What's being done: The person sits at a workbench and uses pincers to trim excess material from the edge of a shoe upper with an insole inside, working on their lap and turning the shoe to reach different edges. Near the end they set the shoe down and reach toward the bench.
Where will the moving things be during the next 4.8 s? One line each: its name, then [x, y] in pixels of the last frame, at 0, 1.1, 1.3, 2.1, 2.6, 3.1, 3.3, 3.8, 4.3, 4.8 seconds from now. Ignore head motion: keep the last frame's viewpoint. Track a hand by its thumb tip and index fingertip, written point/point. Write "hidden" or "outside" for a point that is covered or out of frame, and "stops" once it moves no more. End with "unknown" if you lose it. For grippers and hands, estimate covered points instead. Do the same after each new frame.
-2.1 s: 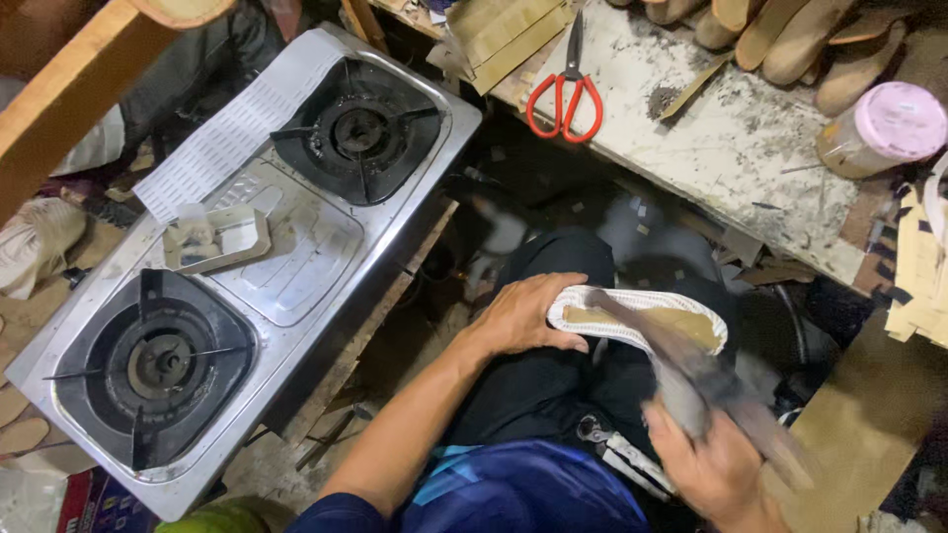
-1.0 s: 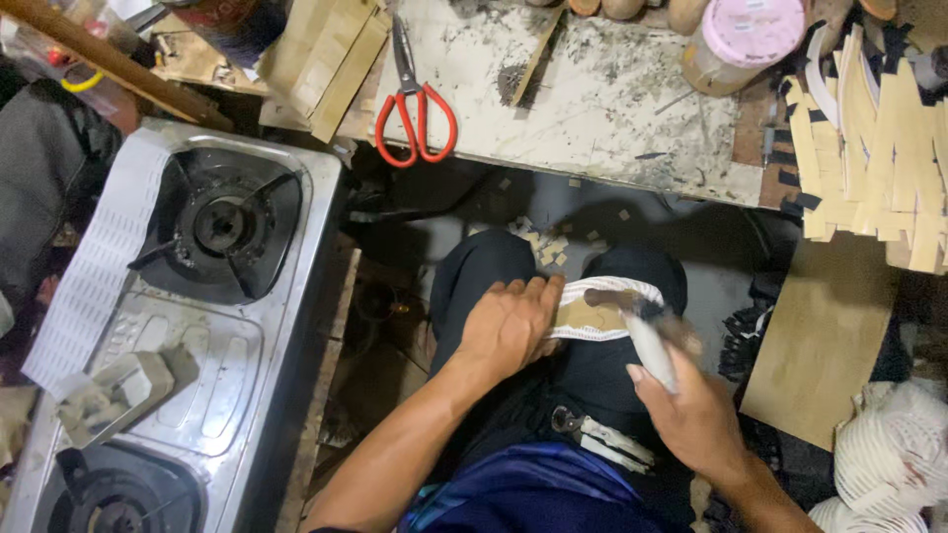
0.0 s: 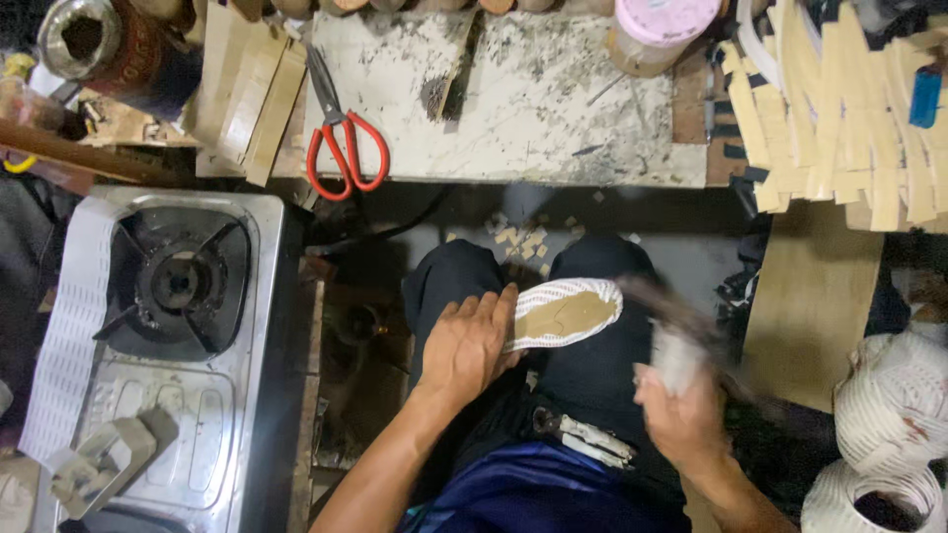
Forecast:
hammer with white wrapped handle: [678, 349] [647, 151] stops
white knit shoe on a last: [548, 315] [598, 381] [615, 386] [617, 379] stops
white and cream strap with black tip: hidden hidden hidden hidden hidden [780, 101] [762, 123] [629, 283] [602, 296] [559, 268]
small bunch of cream straps: hidden hidden hidden hidden hidden hidden hidden [733, 151] [682, 168] [868, 21]
left hand: [516, 356]/[510, 286] [597, 442]/[562, 341] [609, 462]/[562, 349] [597, 454]/[563, 351] [586, 445]/[566, 356] [581, 440]/[570, 356] [567, 393]/[566, 347] [571, 296]/[585, 246] [596, 274]/[614, 252] [553, 296]/[557, 260]
right hand: [668, 381]/[678, 358] [679, 225]/[699, 185] [697, 272]/[717, 239] [804, 135]/[805, 123] [795, 139]/[801, 129] [779, 157]/[798, 149] [762, 218]/[783, 191] [661, 364]/[651, 336] [702, 199]/[709, 152] [792, 102]/[880, 16]

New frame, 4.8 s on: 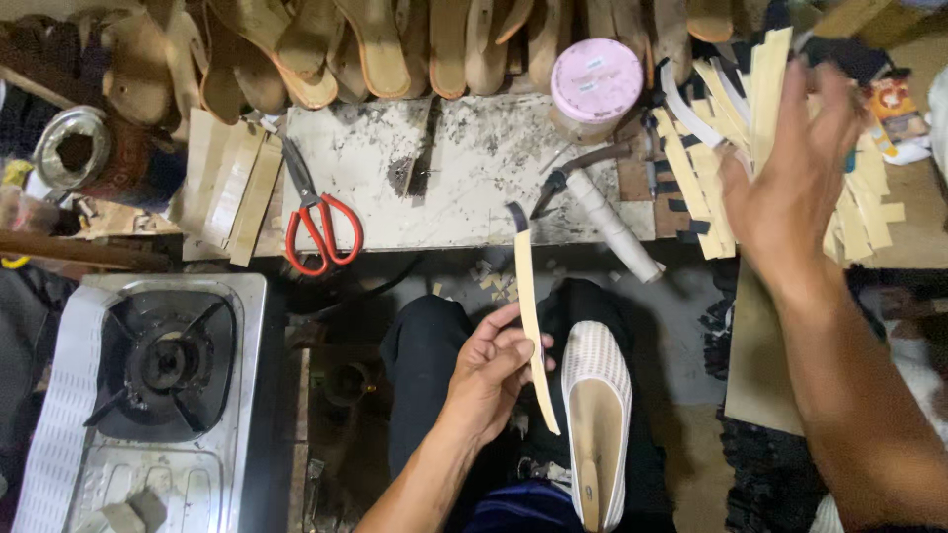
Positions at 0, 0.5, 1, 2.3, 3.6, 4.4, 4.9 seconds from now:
white knit shoe on a last: [595, 423] [595, 423] [595, 423] [588, 430] [465, 489] [505, 434] [601, 388]
white and cream strap with black tip: [530, 320] [563, 356] [579, 402] [579, 448] outside [482, 501] [602, 414]
small bunch of cream straps: [769, 92] [735, 125] hidden hidden hidden hidden hidden
left hand: [526, 348]/[529, 312] [544, 381]/[576, 355] [526, 392]/[534, 413] [538, 442]/[545, 453] [473, 492]/[499, 490] [484, 446]/[489, 455] [558, 420]/[552, 435]
right hand: [718, 160]/[774, 90] [615, 345]/[598, 337] [661, 404]/[645, 409] [627, 476]/[626, 479] outside [561, 485]/[551, 422] [627, 405]/[597, 378]

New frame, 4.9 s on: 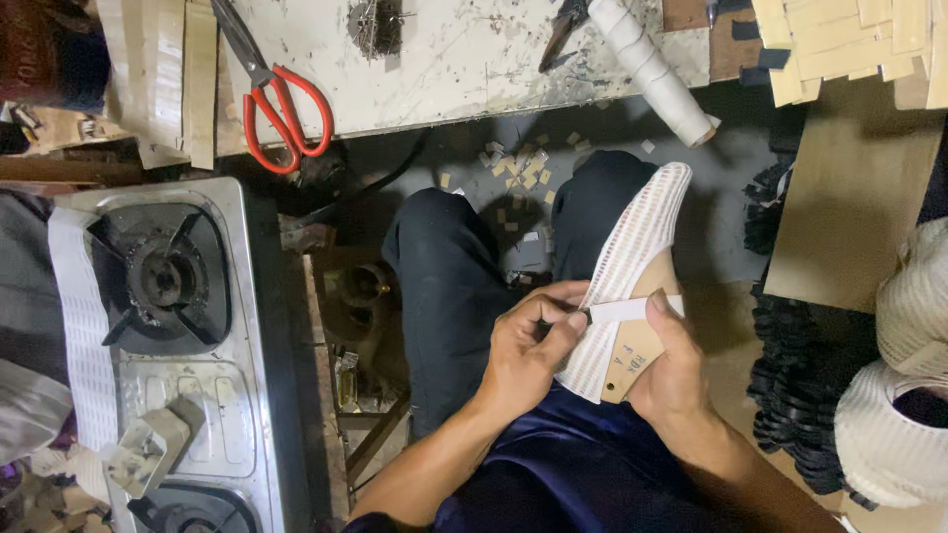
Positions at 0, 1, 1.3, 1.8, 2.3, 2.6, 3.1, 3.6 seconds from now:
hammer with white wrapped handle: [634, 49] [634, 49] [634, 49] [634, 49] [634, 49] [634, 49] [633, 26] [550, 293]
white knit shoe on a last: [628, 284] [584, 245] [519, 238] [508, 241] [512, 243] [512, 243] [531, 251] [539, 247]
white and cream strap with black tip: [628, 309] [514, 291] [473, 275] [479, 272] [485, 269] [489, 267] [493, 265] hidden
left hand: [578, 318]/[571, 333] [525, 303]/[503, 246] [485, 286]/[453, 228] [498, 288]/[464, 234] [500, 290]/[472, 243] [498, 284]/[472, 236] [502, 282]/[476, 216] [508, 279]/[470, 200]
right hand: [657, 299]/[623, 270] [634, 281]/[632, 254] [518, 300]/[512, 275] [482, 275]/[487, 269] [488, 268]/[496, 243] [523, 202]/[537, 171] [664, 61]/[665, 11] [565, 319]/[564, 273]

